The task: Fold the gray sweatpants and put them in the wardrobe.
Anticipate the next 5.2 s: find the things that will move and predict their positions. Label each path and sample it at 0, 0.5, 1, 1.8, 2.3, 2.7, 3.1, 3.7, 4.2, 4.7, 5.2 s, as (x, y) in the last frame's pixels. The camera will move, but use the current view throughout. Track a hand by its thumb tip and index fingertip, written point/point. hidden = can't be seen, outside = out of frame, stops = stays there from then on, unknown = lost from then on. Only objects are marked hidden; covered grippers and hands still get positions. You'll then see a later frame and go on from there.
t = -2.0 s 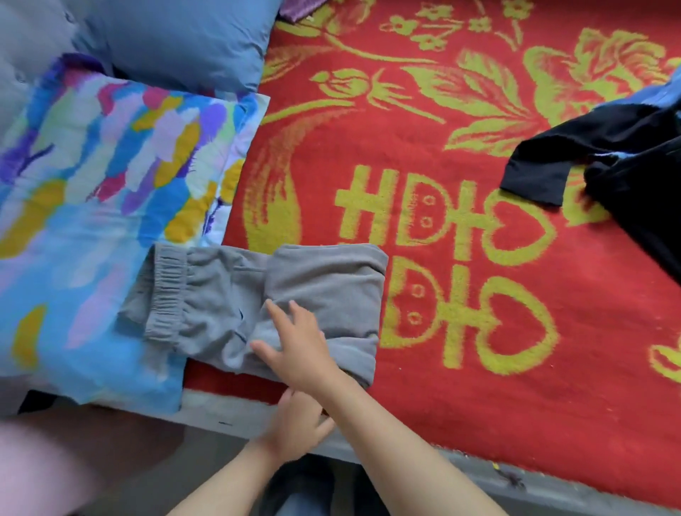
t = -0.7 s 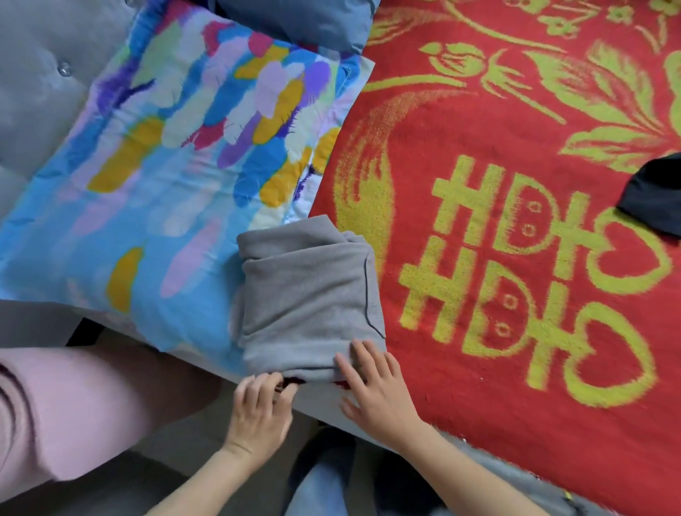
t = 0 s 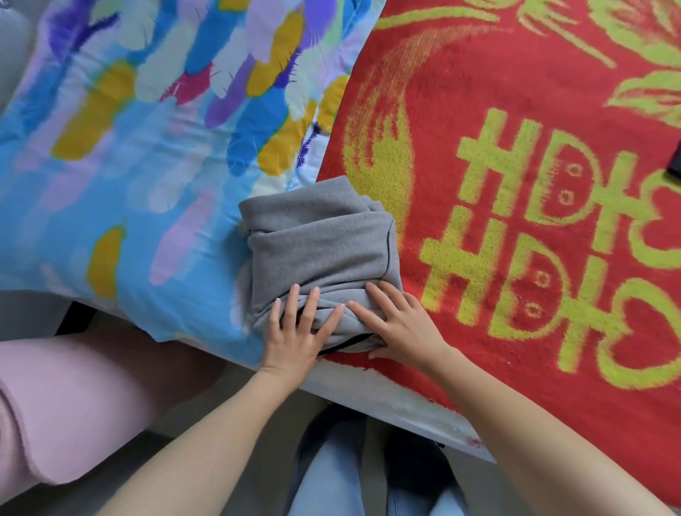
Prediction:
gray sweatpants: (321, 264) (323, 259) (381, 312) hidden hidden outside outside outside outside outside hidden
left hand: (322, 320)/(335, 298) (293, 331)/(321, 289) (363, 365)/(351, 307) unknown
right hand: (384, 369)/(358, 309) (377, 328)/(350, 303) (437, 379)/(409, 352) unknown

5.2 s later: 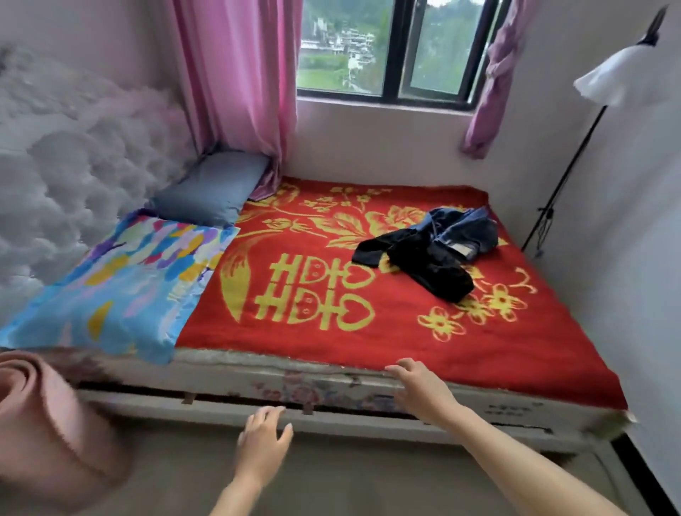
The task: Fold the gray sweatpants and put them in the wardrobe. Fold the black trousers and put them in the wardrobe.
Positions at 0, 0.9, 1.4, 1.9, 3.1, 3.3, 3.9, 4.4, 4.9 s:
black trousers: (424, 263) (424, 263) (424, 263) (424, 263) (431, 252) (431, 246) (401, 222) (368, 196) (370, 242)
left hand: (289, 418)/(283, 398) (345, 260)/(341, 254) (386, 245)/(381, 241) (400, 253)/(392, 252) (425, 259)/(411, 245) (448, 257)/(434, 228) (407, 190)/(405, 182) (354, 141)/(352, 140) (356, 210)/(332, 179)
right hand: (396, 388)/(384, 361) (441, 284)/(441, 276) (472, 270)/(470, 264) (468, 279)/(474, 274) (451, 255)/(450, 256) (444, 236)/(448, 238) (410, 264)/(428, 244) (409, 201)/(403, 191) (350, 188)/(348, 189)

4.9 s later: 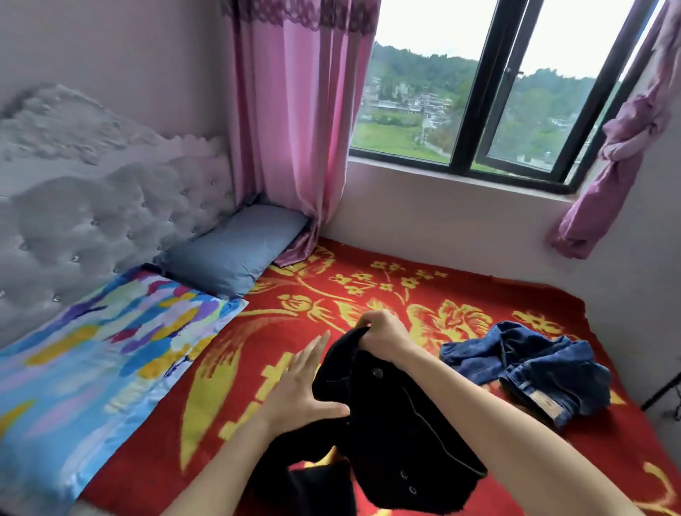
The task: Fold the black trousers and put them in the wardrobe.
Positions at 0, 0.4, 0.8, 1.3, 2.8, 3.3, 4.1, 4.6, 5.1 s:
black trousers: (383, 431) (367, 444) (349, 448) (381, 399) (234, 348) (172, 358) (205, 367) (225, 382) (216, 359)
left hand: (352, 410)/(325, 327) (327, 375)/(324, 350) (375, 358)/(374, 353) (392, 302)/(388, 294) (129, 333)/(131, 339) (121, 429)/(88, 434) (222, 443)/(212, 426) (260, 464)/(251, 450) (259, 444)/(252, 436)
right hand: (358, 337)/(357, 334) (360, 358)/(361, 353) (391, 434)/(391, 402) (466, 389)/(473, 396) (241, 259)/(239, 244) (236, 399)/(249, 383) (348, 468)/(364, 471) (366, 458)/(368, 459) (373, 390)/(393, 392)

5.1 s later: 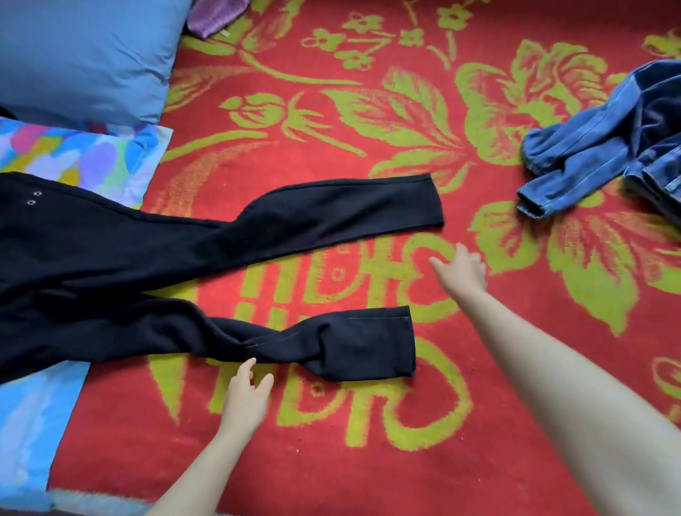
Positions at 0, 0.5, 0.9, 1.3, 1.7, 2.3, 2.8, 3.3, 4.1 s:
black trousers: (138, 271) (137, 297) (157, 302) (152, 304) (155, 307) (155, 307) (173, 307) (194, 310) (224, 323)
left hand: (268, 373)/(255, 355) (237, 390)/(227, 384) (164, 372)/(196, 369) (207, 410)/(212, 407) (201, 353)/(198, 340) (235, 298)/(233, 268) (238, 282)/(234, 262) (254, 329)/(256, 316) (248, 255)/(260, 227)
right hand: (431, 256)/(461, 247) (445, 347)/(449, 359) (479, 376)/(485, 374) (481, 399)/(488, 395) (393, 322)/(407, 298) (386, 244)/(377, 217) (403, 242)/(396, 228) (446, 322)/(448, 310) (442, 291)/(443, 285)

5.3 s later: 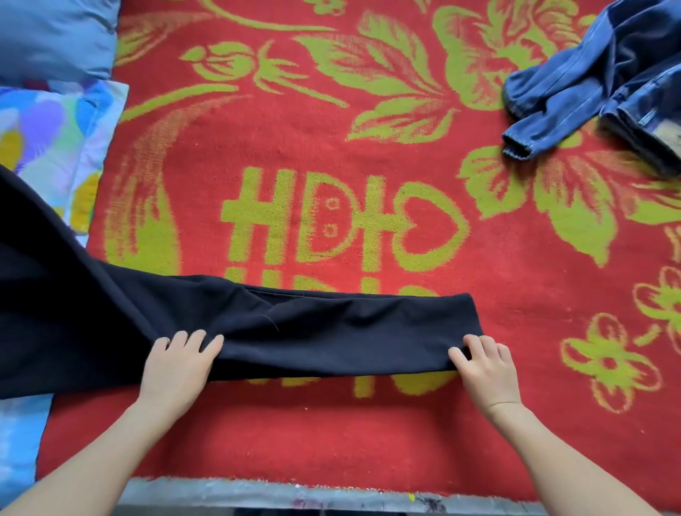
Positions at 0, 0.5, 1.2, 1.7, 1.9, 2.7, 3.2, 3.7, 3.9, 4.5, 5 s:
black trousers: (170, 319) (158, 318) (159, 319) (125, 314) (110, 320) (109, 327) (145, 325) (141, 324) (136, 327) (136, 327) (165, 326)
left hand: (200, 359)/(204, 350) (207, 370)/(209, 319) (35, 305)/(39, 258) outside outside outside outside outside outside (170, 360)/(163, 316) (273, 382)/(279, 345)
right hand: (481, 358)/(464, 353) (404, 384)/(397, 363) (301, 293)/(308, 283) (89, 247)/(132, 239) (68, 252)/(74, 243) (43, 364)/(23, 357) (112, 384)/(119, 346) (150, 372)/(166, 337) (198, 375)/(213, 337) (402, 378)/(416, 355) (457, 354)/(487, 354)

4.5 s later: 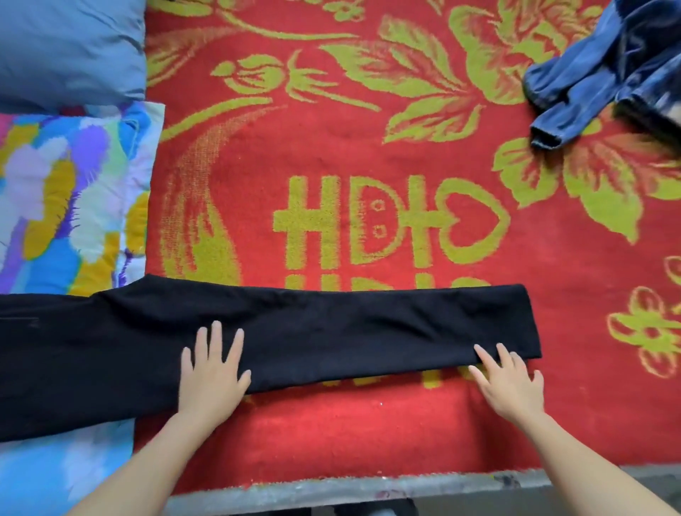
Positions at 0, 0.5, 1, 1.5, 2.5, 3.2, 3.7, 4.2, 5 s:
black trousers: (202, 340) (232, 337) (217, 338) (197, 340) (263, 325) (219, 331) (248, 330) (231, 337) (250, 330)
left hand: (252, 369)/(239, 327) (351, 381)/(348, 345) (360, 362)/(349, 345) (316, 330)/(319, 314) (403, 372)/(388, 322) (251, 409)/(249, 396) (281, 387)/(266, 336) (304, 496)/(281, 453) (212, 442)/(194, 368)
right hand: (473, 365)/(480, 342) (519, 338)/(544, 335) (477, 316)/(486, 319) (350, 363)/(351, 337) (479, 292)/(493, 300) (321, 352)/(323, 334) (367, 309)/(370, 314) (189, 407)/(194, 368) (280, 383)/(241, 371)

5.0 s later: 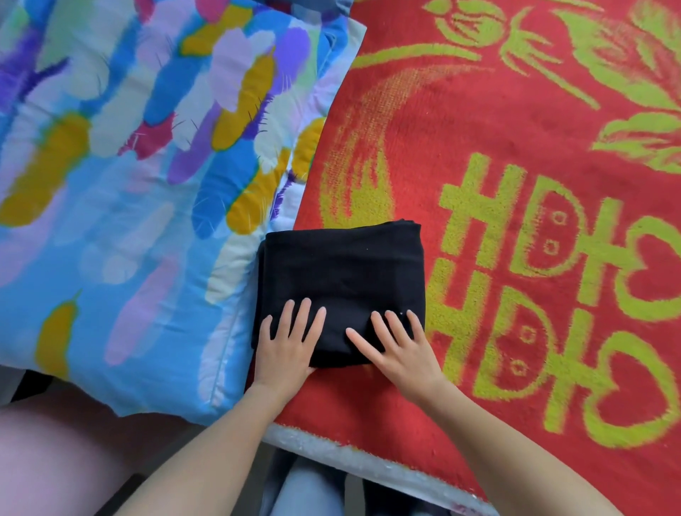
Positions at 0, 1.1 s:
black trousers: (340, 289) outside
left hand: (310, 388)/(317, 314) outside
right hand: (394, 362)/(360, 334) outside

